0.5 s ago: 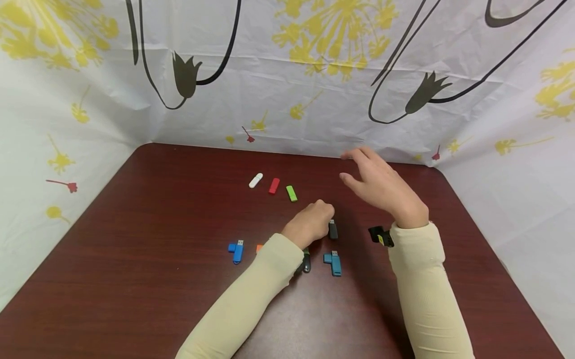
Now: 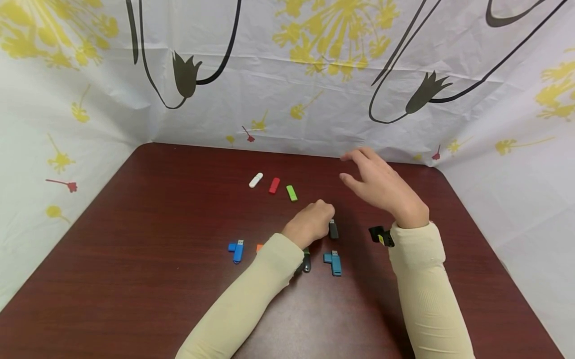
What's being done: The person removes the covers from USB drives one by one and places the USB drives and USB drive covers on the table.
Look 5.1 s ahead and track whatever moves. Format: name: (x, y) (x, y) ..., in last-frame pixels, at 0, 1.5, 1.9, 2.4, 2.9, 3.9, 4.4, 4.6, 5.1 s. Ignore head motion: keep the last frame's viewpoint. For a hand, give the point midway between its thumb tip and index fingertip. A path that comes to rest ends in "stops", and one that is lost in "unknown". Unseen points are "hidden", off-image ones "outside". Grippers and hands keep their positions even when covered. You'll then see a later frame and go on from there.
green USB drive: (292, 194) (292, 194) (292, 194) (292, 194) (301, 199) (309, 207) (310, 192) (311, 183) (307, 173)
green USB drive cover: (289, 187) (289, 187) (289, 187) (289, 187) (293, 194) (301, 208) (300, 191) (300, 182) (294, 173)
left hand: (333, 226) (290, 165) (283, 160) unknown
right hand: (346, 168) (334, 168) (306, 167) (296, 191) (307, 195) (316, 206) (316, 193) (316, 185) (314, 175)

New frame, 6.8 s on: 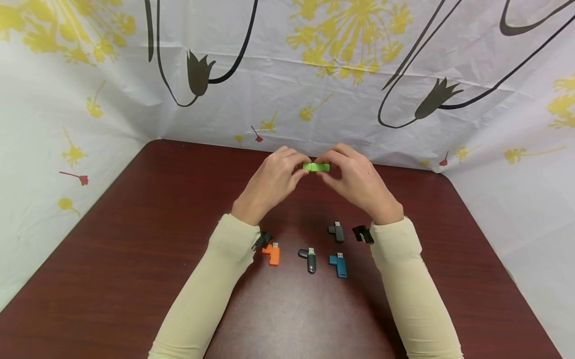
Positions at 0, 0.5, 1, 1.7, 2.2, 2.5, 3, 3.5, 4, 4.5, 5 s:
green USB drive: (320, 168) (340, 159) (336, 161) (318, 179) hidden hidden hidden (311, 236) (312, 230) stops
green USB drive cover: (306, 168) (285, 154) (293, 159) (295, 161) (296, 160) (296, 161) (296, 162) (297, 163) (298, 168) (301, 197) (306, 212)
left hand: (314, 169) (295, 157) (302, 162) (304, 164) (305, 164) (305, 165) (305, 166) (305, 167) (307, 171) (308, 200) (312, 217)
right hand: (323, 172) (344, 162) (342, 164) (329, 190) (318, 214) (318, 222) (315, 228) (315, 233) (321, 217) (330, 199) (342, 171)

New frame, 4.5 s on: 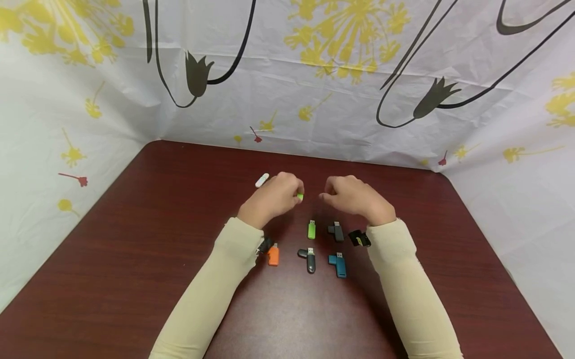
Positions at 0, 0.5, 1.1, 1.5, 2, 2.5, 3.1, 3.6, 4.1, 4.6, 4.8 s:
green USB drive cover: (300, 196) (305, 212) (307, 225) stops
left hand: (307, 200) (311, 217) (309, 228) (310, 228) (311, 222) (298, 200) (275, 175) (268, 161) stops
right hand: (328, 198) (340, 171) (344, 171) (343, 172) (344, 171) (344, 171) (321, 173) (292, 181) (285, 185) (289, 193) (290, 196)

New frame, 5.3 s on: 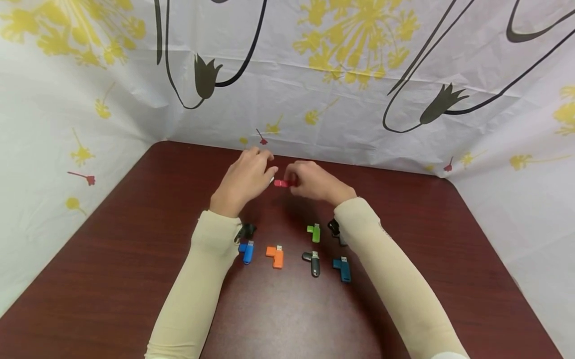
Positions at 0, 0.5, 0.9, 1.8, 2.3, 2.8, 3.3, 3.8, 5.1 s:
red USB drive: (287, 183) (293, 177) (302, 170) (307, 164) (308, 168) (311, 170) (311, 169) (312, 168) (325, 165)
red USB drive cover: (278, 183) (282, 174) (292, 167) (295, 163) (296, 166) (300, 169) (299, 167) (300, 168) (285, 160)
left hand: (280, 166) (288, 160) (297, 160) (304, 168) (304, 169) (307, 171) (308, 170) (308, 170) (293, 164)
right hand: (294, 187) (300, 179) (307, 172) (310, 168) (311, 171) (313, 172) (314, 171) (315, 172) (331, 169)

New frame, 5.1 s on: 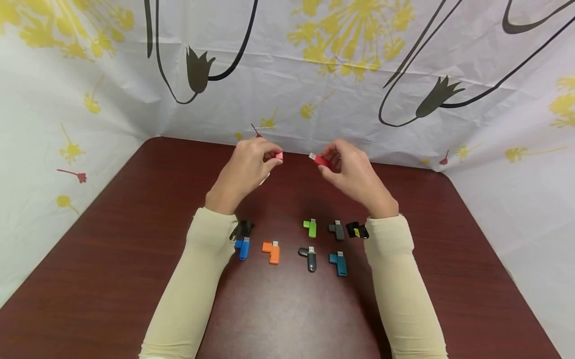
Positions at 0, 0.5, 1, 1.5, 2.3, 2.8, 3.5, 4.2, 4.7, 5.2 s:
red USB drive: (321, 161) (294, 178) (282, 197) (272, 214) (276, 220) stops
red USB drive cover: (279, 156) (280, 156) (284, 158) (283, 158) (284, 159) (282, 164) (269, 202) (271, 212) (272, 220) (271, 220)
left hand: (288, 159) (289, 160) (293, 162) (293, 161) (293, 164) (292, 167) (275, 206) (276, 222) (277, 216) (257, 173)
right hand: (327, 164) (301, 187) (282, 216) (283, 218) (279, 229) (289, 214) (324, 186) (326, 186) stops

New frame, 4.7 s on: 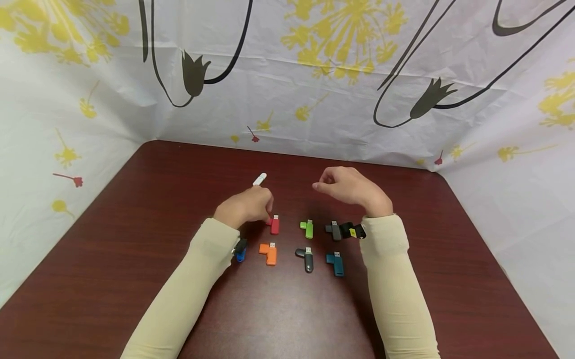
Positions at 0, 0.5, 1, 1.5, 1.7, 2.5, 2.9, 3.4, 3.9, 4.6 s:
white USB drive with cover: (260, 179) (260, 179) (260, 179) (260, 179) (260, 179) (259, 175) (265, 177) (280, 160) (293, 167) (288, 169)
left hand: (273, 218) (253, 175) (245, 158) (248, 159) (250, 161) (256, 165) (258, 166) (267, 169) (278, 167) (290, 170)
right hand: (322, 188) (325, 186) (306, 178) (276, 174) (270, 179) (267, 181) (275, 179) (289, 165) (301, 170) (296, 171)

